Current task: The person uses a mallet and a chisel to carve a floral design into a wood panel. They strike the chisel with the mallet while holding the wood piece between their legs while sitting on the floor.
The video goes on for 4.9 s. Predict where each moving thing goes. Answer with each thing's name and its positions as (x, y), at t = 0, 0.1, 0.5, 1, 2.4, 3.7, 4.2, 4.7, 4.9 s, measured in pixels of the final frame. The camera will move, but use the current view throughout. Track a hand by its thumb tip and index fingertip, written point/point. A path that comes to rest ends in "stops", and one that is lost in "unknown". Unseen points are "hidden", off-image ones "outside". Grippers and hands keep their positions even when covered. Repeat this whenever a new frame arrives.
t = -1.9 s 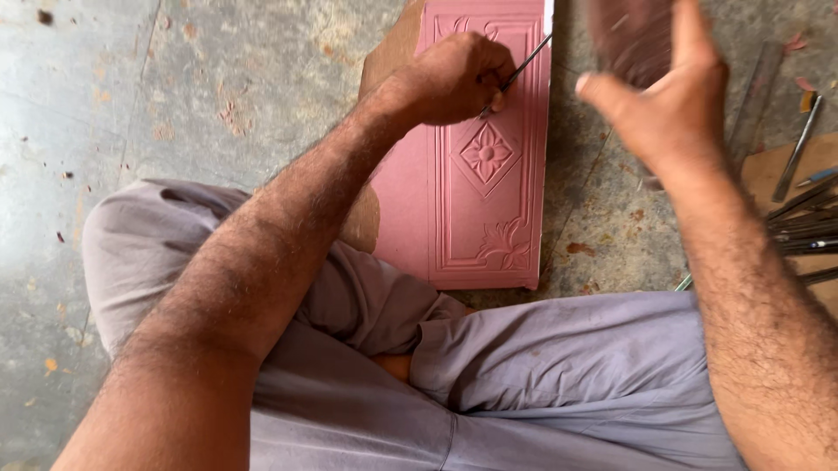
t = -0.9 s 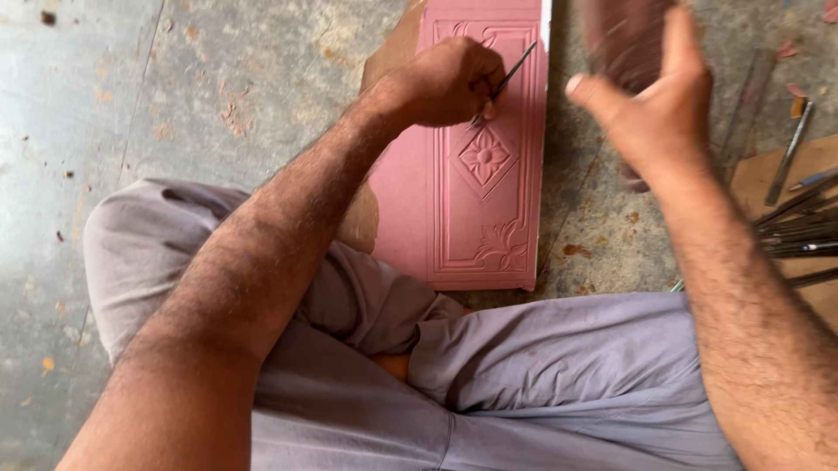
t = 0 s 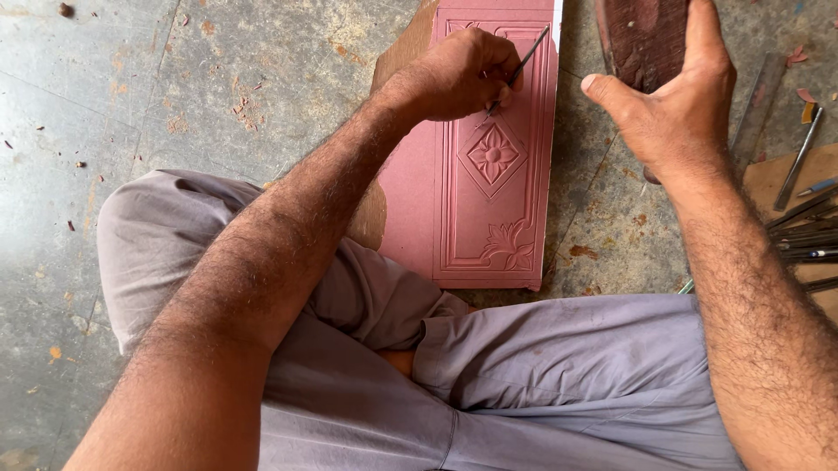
dark wooden mallet: (644, 50) (647, 49) (616, 58) (610, 61) (610, 56) (620, 58) (603, 61) (621, 57) (583, 66)
thin metal chisel: (519, 69) (517, 69) (522, 78) (520, 80) (504, 87) (502, 92) (496, 72) (503, 87) (505, 87)
left hand: (504, 87)/(509, 88) (505, 89)/(509, 88) (511, 89)/(510, 94) (503, 87)/(505, 98) (499, 104)/(496, 105) (485, 106)/(492, 111) (487, 95)/(491, 92) (489, 93)/(497, 96) (492, 88)/(494, 101)
right hand: (595, 86)/outside (594, 80)/outside (589, 95)/outside (599, 98)/(632, 2) (570, 91)/(630, 3) (566, 87)/(632, 22) (567, 101)/(616, 26) (576, 83)/outside (570, 105)/(606, 18)

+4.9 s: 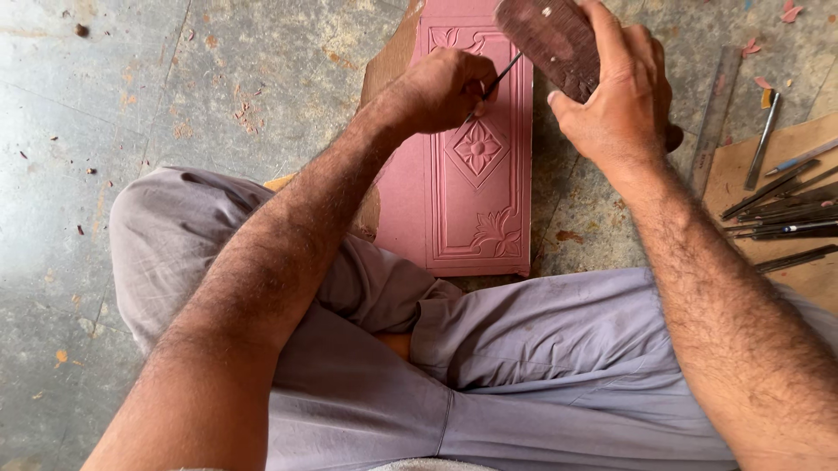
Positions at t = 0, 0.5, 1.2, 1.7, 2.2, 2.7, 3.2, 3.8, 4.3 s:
dark wooden mallet: (570, 60) (572, 62) (592, 52) (563, 59) (600, 56) (584, 55) (574, 61) (565, 58) (544, 60)
thin metal chisel: (495, 84) (496, 83) (489, 82) (487, 91) (482, 96) (480, 95) (480, 98) (476, 97) (472, 102)
left hand: (483, 85)/(485, 98) (486, 90)/(487, 96) (478, 93)/(478, 103) (477, 103)/(478, 111) (471, 108)/(474, 113) (466, 108)/(472, 115) (469, 112)/(472, 119) (464, 114)/(467, 117) (457, 120)/(462, 120)
right hand: (559, 99)/(589, 13) (561, 108)/(596, 18) (548, 83)/outside (545, 114)/(592, 27) (551, 77)/(610, 14) (547, 98)/(619, 16) (534, 96)/(618, 16) (537, 100)/(581, 39) (534, 116)/(564, 51)

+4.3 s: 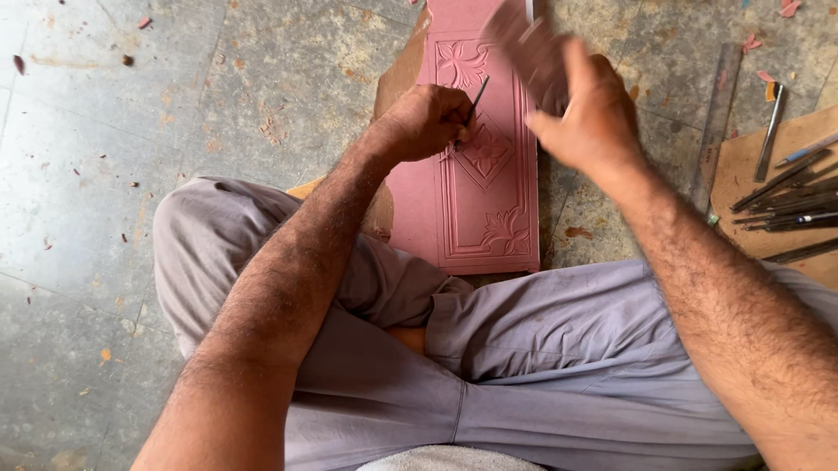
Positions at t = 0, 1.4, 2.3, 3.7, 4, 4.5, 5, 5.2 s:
dark wooden mallet: (540, 68) (658, 81) (663, 115) (637, 120) (586, 104) (530, 73) (474, 86) (483, 88)
thin metal chisel: (471, 111) (440, 134) (429, 133) (418, 124) (424, 130) (422, 126) (424, 123) (428, 123)
pink carved wood panel: (469, 157) (469, 157) (496, 148) (447, 172) stops
left hand: (458, 129)/(463, 129) (439, 146)/(446, 149) (435, 149)/(430, 145) (423, 140)/(421, 126) (428, 143)/(424, 128) (426, 141)/(423, 126) (426, 145)/(427, 132) (425, 145)/(428, 131)
right hand: (533, 122)/(559, 58) (626, 129)/(697, 78) (539, 199)/(561, 198) (618, 156)/(654, 144) (582, 151)/(625, 111) (534, 86)/(548, 54) (507, 97)/(505, 73) (515, 99)/(504, 71)

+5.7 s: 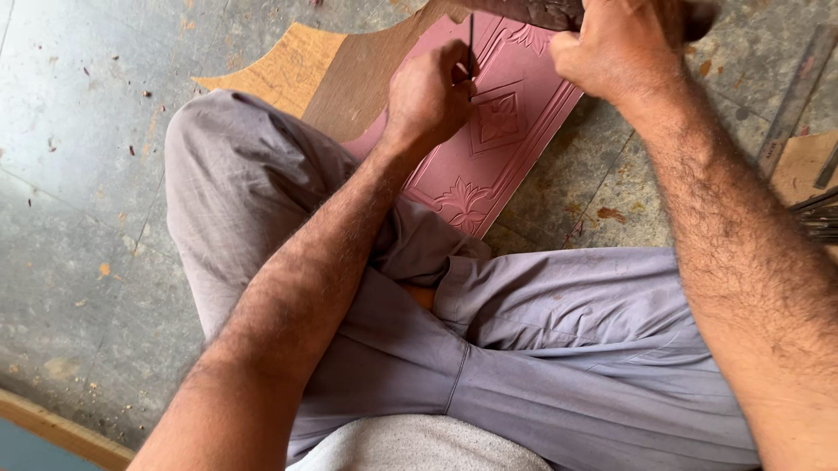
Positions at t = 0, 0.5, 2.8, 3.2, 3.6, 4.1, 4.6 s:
dark wooden mallet: (550, 12) (605, 89) (554, 25) (549, 27) (545, 29) (543, 33) (537, 34)
thin metal chisel: (471, 56) (465, 58) (469, 65) (474, 71) (468, 73) (469, 78) (471, 83)
left hand: (466, 84)/(469, 73) (465, 79)/(467, 71) (467, 92)/(469, 84) (468, 94)/(472, 88) (467, 97)/(470, 88) (469, 100)/(472, 92) (472, 106)/(473, 96)
right hand: (580, 37)/(582, 14) (574, 2)/(574, 6) (552, 46)/(567, 31) unknown

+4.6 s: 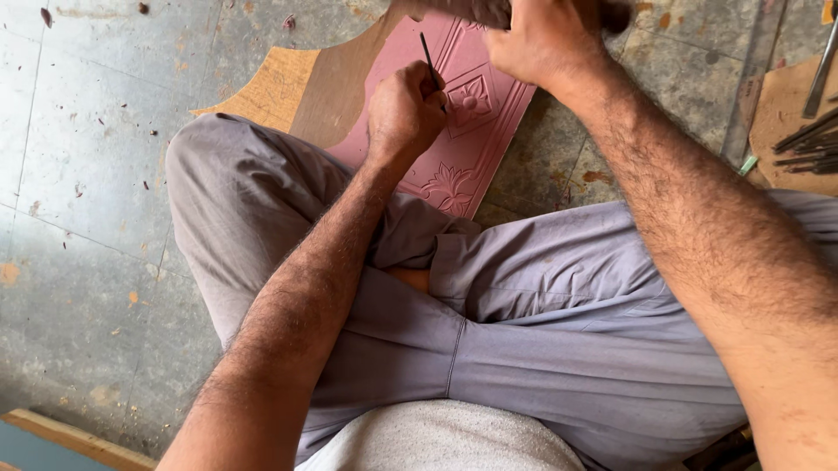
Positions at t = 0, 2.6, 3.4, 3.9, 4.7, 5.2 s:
dark wooden mallet: (484, 12) hidden (484, 22) (502, 17) (486, 22) (474, 26)
thin metal chisel: (432, 72) (443, 84) (433, 77) (435, 81) (442, 89) (441, 90)
left hand: (437, 94)/(437, 85) (449, 109)/(449, 103) (447, 102)/(446, 92) (443, 104)/(440, 95) (443, 110)/(445, 102) (446, 113)/(447, 107)

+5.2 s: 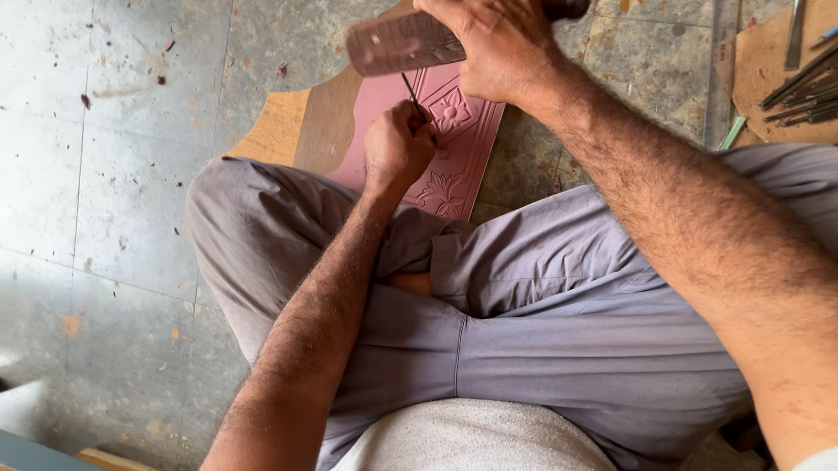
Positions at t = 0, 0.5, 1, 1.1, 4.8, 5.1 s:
dark wooden mallet: (435, 39) (436, 40) (464, 45) (474, 41) hidden hidden
thin metal chisel: (416, 105) (419, 103) (426, 108) (428, 112) (418, 40) (420, 40)
left hand: (425, 126)/(426, 119) (428, 127)/(428, 121) (436, 132)/(436, 128) (436, 130)/(436, 126) (418, 59)/(423, 49) (421, 62)/(424, 52)
right hand: (470, 52)/outside (476, 52)/outside (483, 71)/(455, 15) (492, 77)/(468, 12) unknown

